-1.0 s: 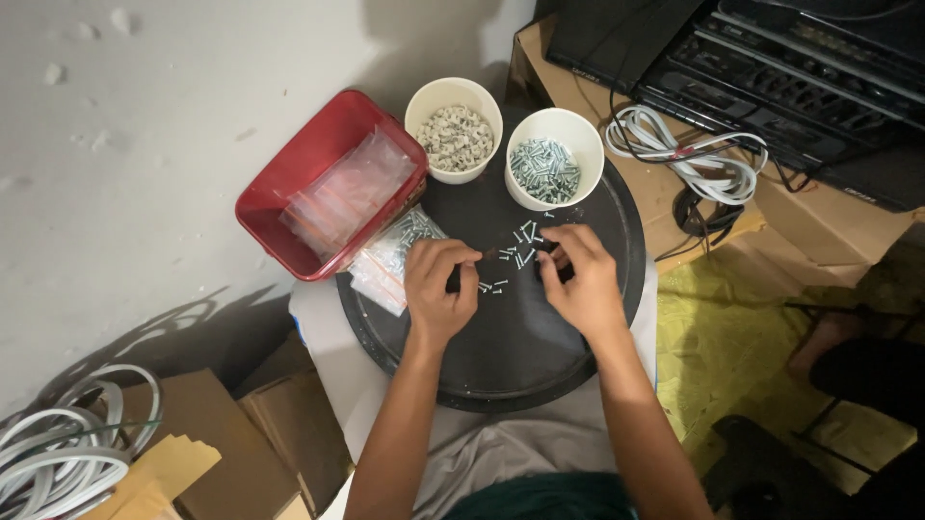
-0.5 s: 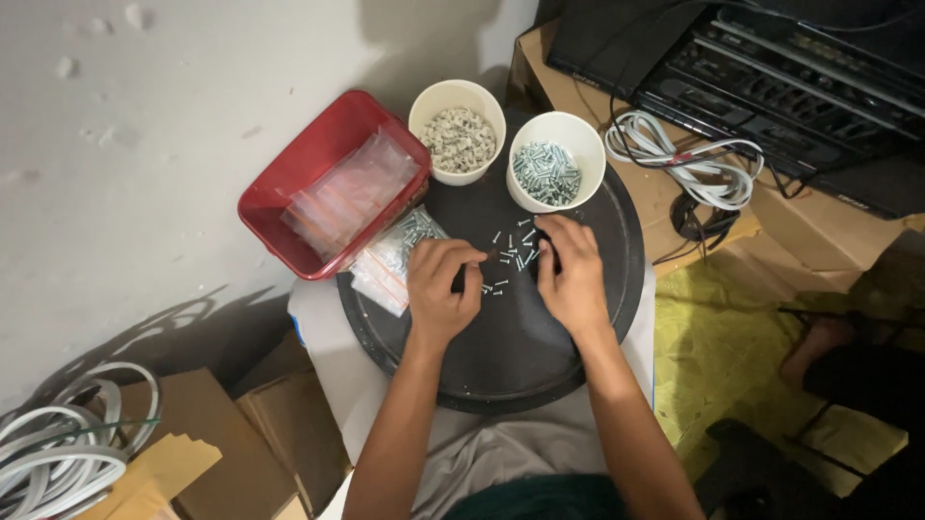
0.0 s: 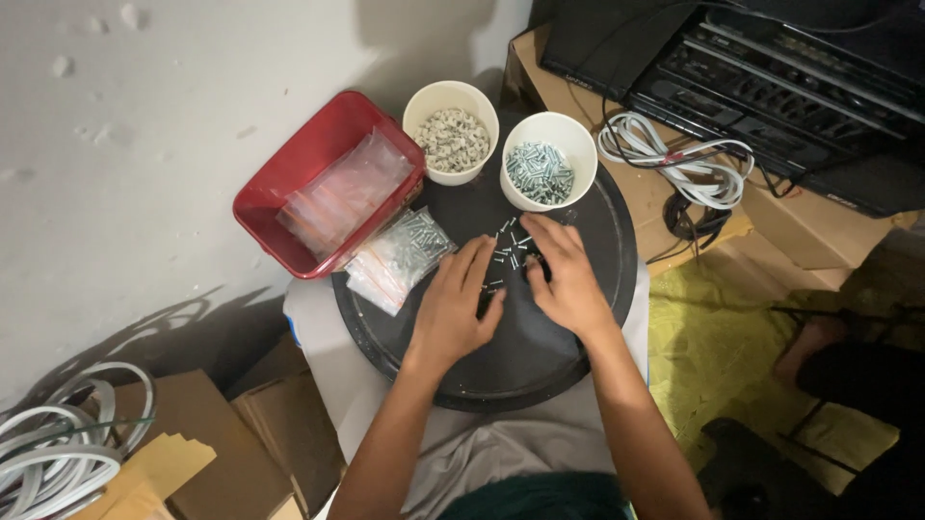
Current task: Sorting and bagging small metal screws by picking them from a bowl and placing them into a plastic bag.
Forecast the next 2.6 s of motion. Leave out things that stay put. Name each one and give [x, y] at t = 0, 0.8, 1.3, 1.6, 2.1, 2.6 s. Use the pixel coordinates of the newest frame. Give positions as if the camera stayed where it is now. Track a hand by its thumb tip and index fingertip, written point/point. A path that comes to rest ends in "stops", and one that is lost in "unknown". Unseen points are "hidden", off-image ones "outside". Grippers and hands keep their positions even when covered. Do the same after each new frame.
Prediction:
left hand: [500, 286]/[497, 239] [503, 267]/[493, 227] [450, 283]/[443, 258] [418, 285]/[405, 267] [414, 296]/[376, 273] [409, 293]/[379, 275]
right hand: [533, 256]/[519, 220] [515, 262]/[501, 233] [457, 259]/[447, 223] [439, 254]/[411, 219] [423, 263]/[395, 243] [429, 262]/[397, 242]

